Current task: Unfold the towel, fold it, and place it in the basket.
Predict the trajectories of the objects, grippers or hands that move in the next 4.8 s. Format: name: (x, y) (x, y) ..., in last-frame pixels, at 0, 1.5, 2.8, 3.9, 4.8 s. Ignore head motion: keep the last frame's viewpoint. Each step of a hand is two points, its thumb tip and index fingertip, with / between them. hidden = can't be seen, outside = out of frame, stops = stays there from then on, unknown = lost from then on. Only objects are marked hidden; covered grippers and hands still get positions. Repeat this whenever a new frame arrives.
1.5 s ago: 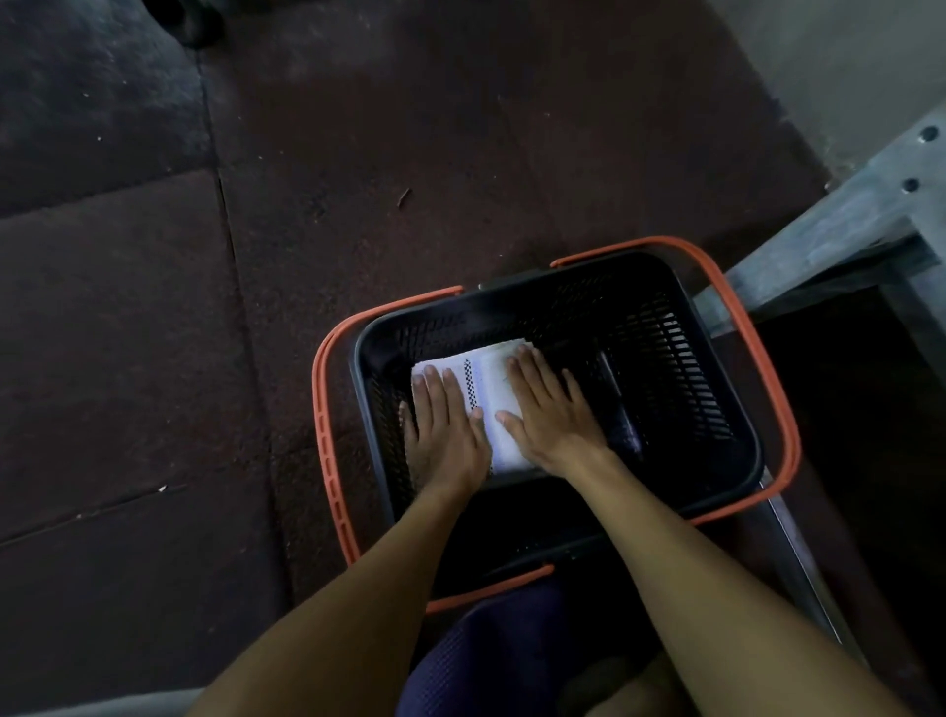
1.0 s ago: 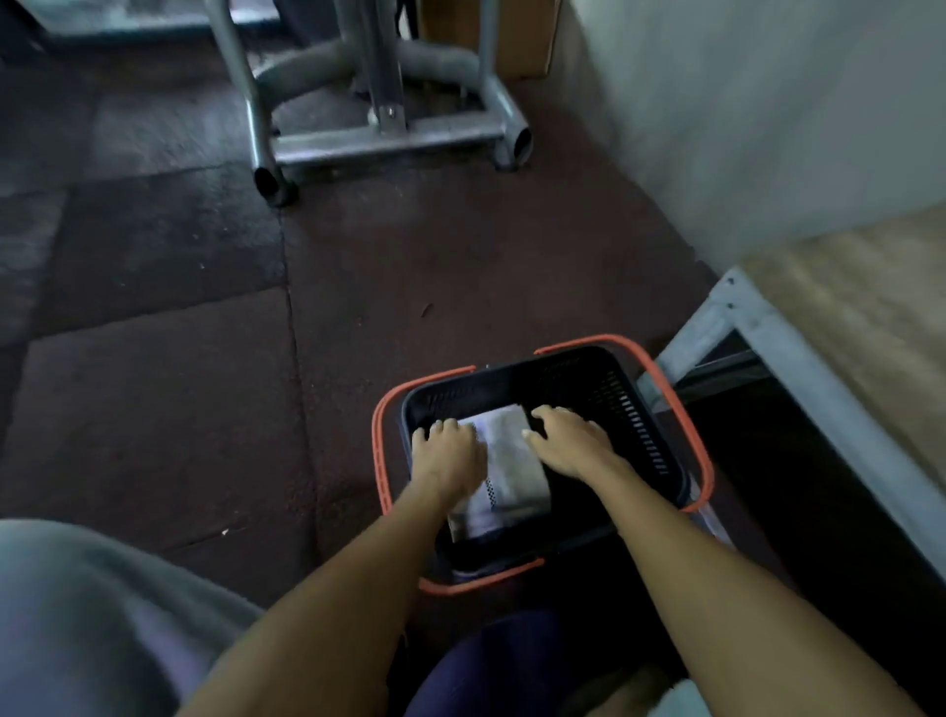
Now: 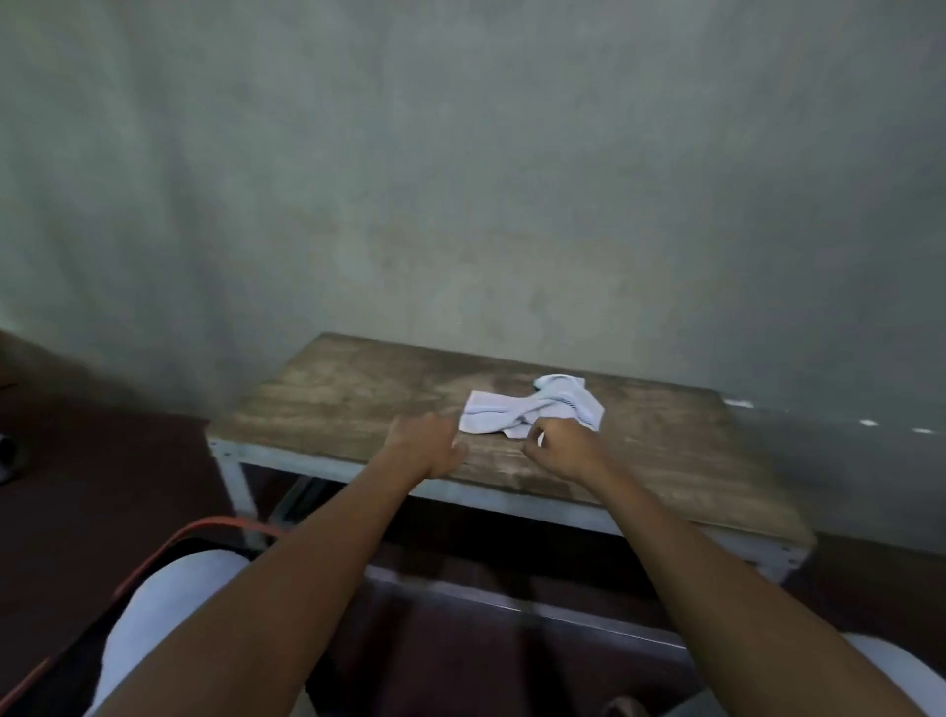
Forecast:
white towel with checkered stripe: (535, 408) (540, 362) (549, 294) (532, 457) (529, 431)
left hand: (468, 440)/(452, 432) (471, 284)/(473, 288) (459, 83)/(458, 85) (455, 418)/(452, 424) (471, 376)/(471, 375)
right hand: (529, 446)/(534, 450) (584, 327)/(596, 330) (712, 79)/(714, 81) (624, 437)/(624, 440) (586, 392)/(588, 391)

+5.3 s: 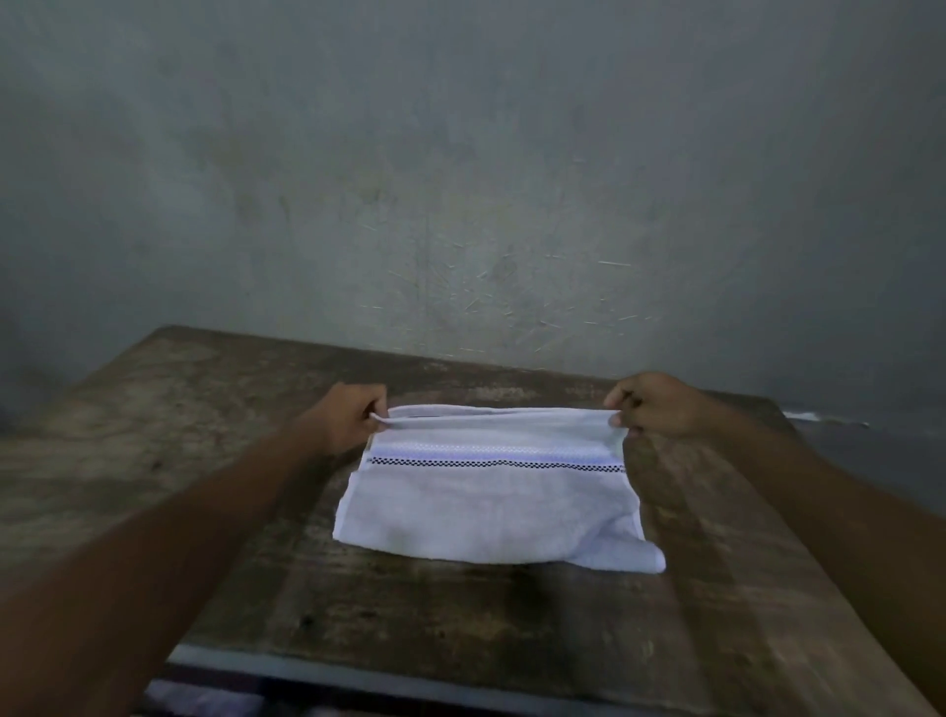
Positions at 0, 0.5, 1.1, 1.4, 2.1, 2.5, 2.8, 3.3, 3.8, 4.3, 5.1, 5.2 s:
white towel with checkered stripe: (498, 485) (547, 359) (675, 366) (551, 406) (532, 589) (527, 551) (531, 517) (527, 511) (526, 442) (525, 507) (517, 519) (517, 519)
left hand: (376, 426)/(378, 424) (330, 166)/(321, 156) outside (324, 108)/(347, 100) (309, 655)/(323, 657) (369, 509)/(373, 510) (410, 444)/(412, 445) (410, 433)/(412, 436) (400, 364)/(404, 357) (363, 555)/(378, 535) (481, 504)/(468, 455) (458, 503)/(444, 455)
right hand: (613, 423)/(612, 418) (833, 220)/(855, 216) outside (928, 135)/outside (769, 686)/(776, 703) (688, 531)/(685, 548) (667, 451)/(668, 486) (644, 472)/(628, 461) (678, 415)/(670, 412) (694, 597)/(678, 578) (537, 512)/(559, 468) (566, 520)/(588, 473)

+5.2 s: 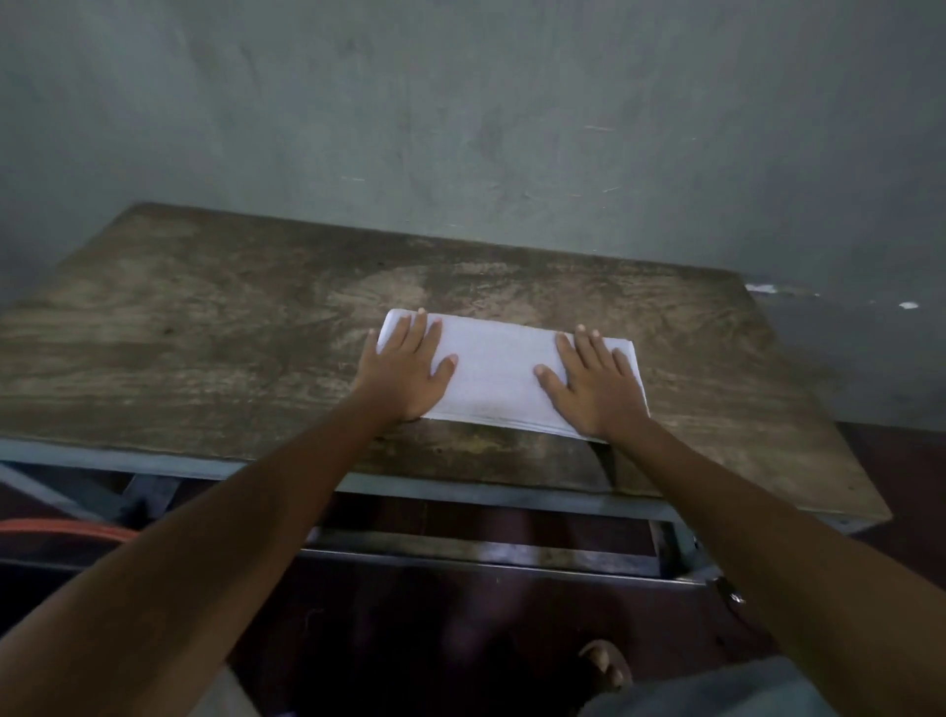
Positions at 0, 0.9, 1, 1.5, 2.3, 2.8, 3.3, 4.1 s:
white towel with checkered stripe: (503, 373) (503, 373) (503, 373) (518, 377) (567, 364) (571, 374) (565, 385) (476, 378)
left hand: (449, 358)/(435, 319) (326, 345)/(326, 342) (336, 340)/(331, 357) (388, 394)/(374, 378) (602, 406)/(607, 386) (632, 433)/(633, 424) (565, 355)/(567, 326) (502, 372)/(511, 341)
right hand: (542, 368)/(563, 333) (607, 320)/(610, 324) (544, 293)/(544, 293) (390, 321)/(396, 323) (605, 301)/(610, 299) (622, 337)/(625, 334) (592, 352)/(603, 327) (540, 437)/(525, 428)

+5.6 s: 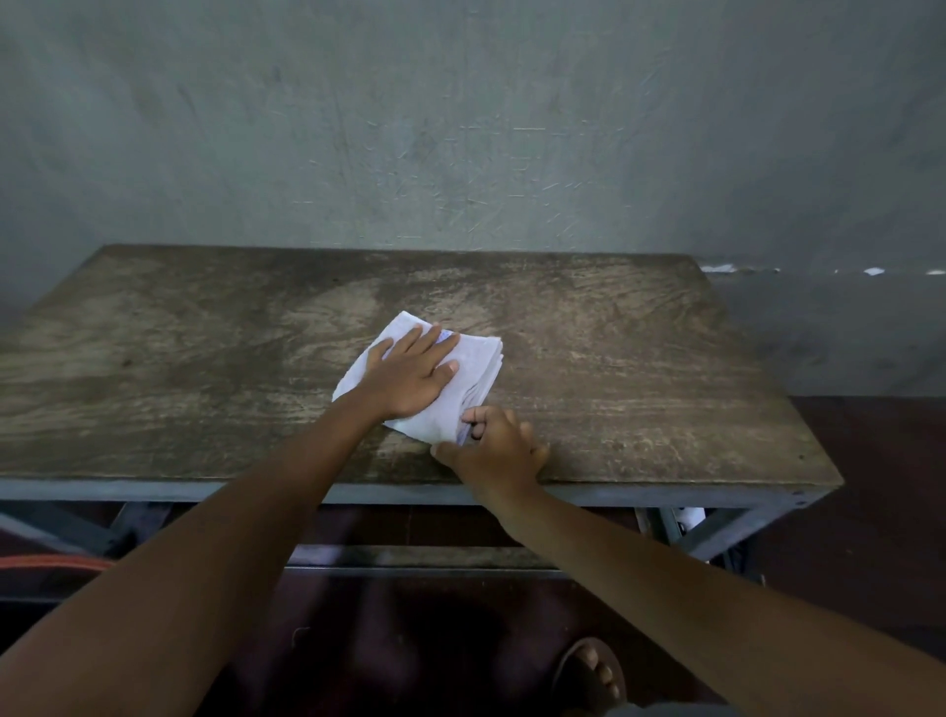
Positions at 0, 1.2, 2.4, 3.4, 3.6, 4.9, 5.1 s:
white towel with checkered stripe: (429, 380) (408, 382) (419, 388) (432, 392) (429, 394) outside outside
left hand: (451, 362)/(453, 332) (349, 388)/(345, 393) (353, 442)/(359, 468) (382, 377)/(367, 394) (371, 377)/(371, 391) outside outside
right hand: (434, 439)/(459, 414) (436, 352)/(440, 339) (374, 389)/(371, 349) (460, 367)/(467, 383) (460, 369)/(467, 387) outside outside

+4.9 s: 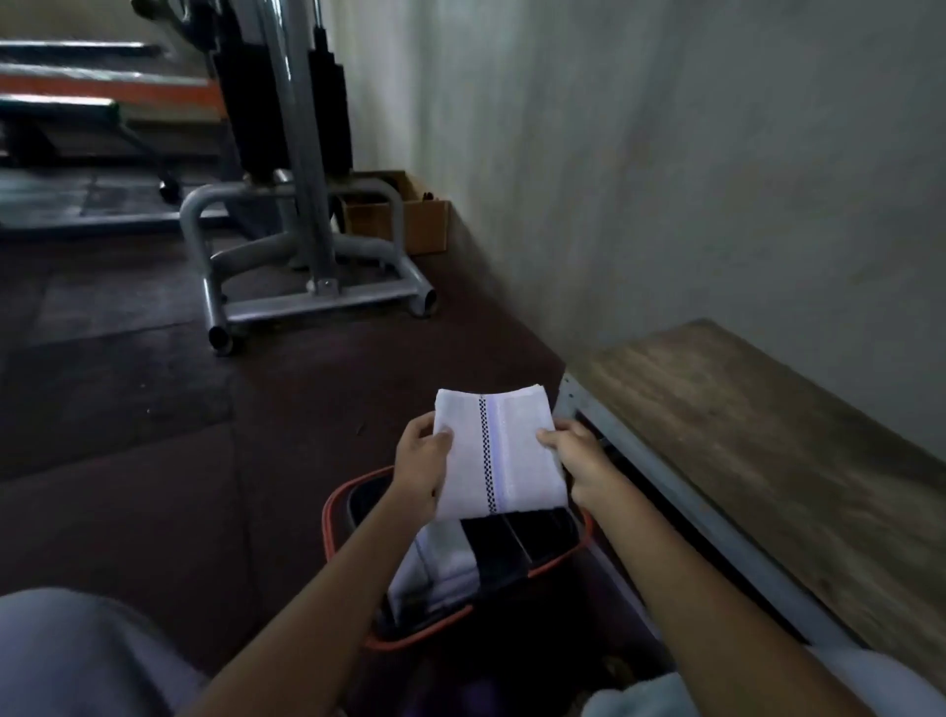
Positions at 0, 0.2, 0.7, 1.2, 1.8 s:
white towel with checkered stripe: (498, 452) (441, 506) (424, 543) (423, 544) (432, 536)
left hand: (441, 443)/(442, 431) (395, 505)/(393, 492) (400, 541)/(378, 539) (411, 531)/(386, 522) (413, 502)/(397, 504)
right hand: (531, 443)/(531, 435) (470, 490)/(469, 482) (446, 516)/(449, 514) (433, 538)/(445, 514) (447, 502)/(450, 480)

